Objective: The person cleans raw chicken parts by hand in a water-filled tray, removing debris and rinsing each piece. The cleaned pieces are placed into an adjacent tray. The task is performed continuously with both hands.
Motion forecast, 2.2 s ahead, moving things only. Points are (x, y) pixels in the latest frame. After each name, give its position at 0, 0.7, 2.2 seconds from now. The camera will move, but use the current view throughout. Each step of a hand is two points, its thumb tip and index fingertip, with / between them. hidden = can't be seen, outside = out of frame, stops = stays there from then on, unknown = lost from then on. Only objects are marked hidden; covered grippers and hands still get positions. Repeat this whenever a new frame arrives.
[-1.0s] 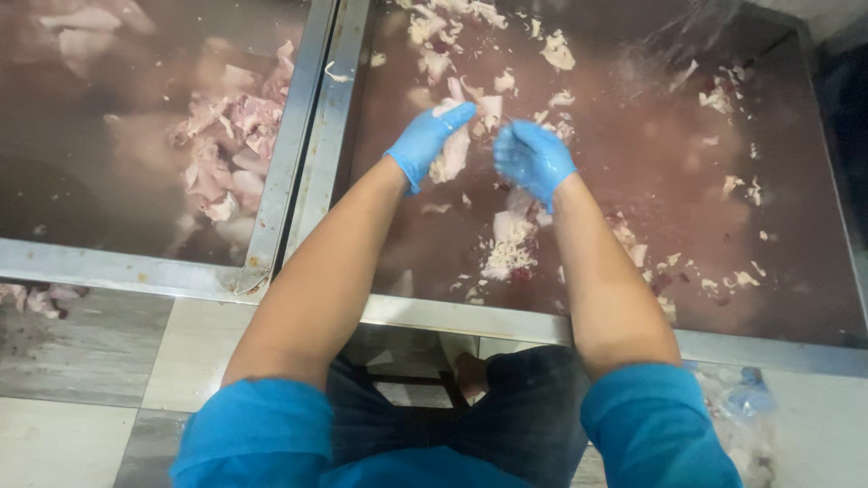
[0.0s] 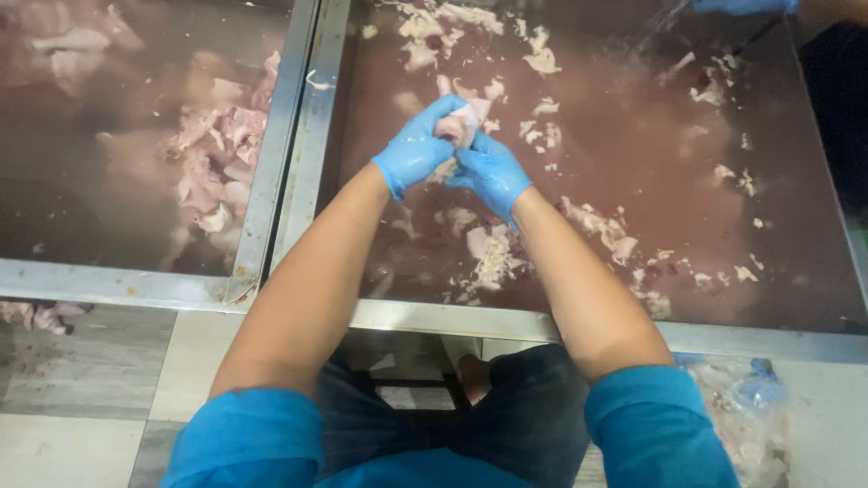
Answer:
raw chicken piece: (461, 127) (456, 116) (479, 160)
left hand: (455, 145)/(468, 106) (470, 126)/(453, 97) (489, 147)/(500, 141)
right hand: (463, 143)/(448, 139) (471, 135)/(466, 134) (515, 108)/(497, 138)

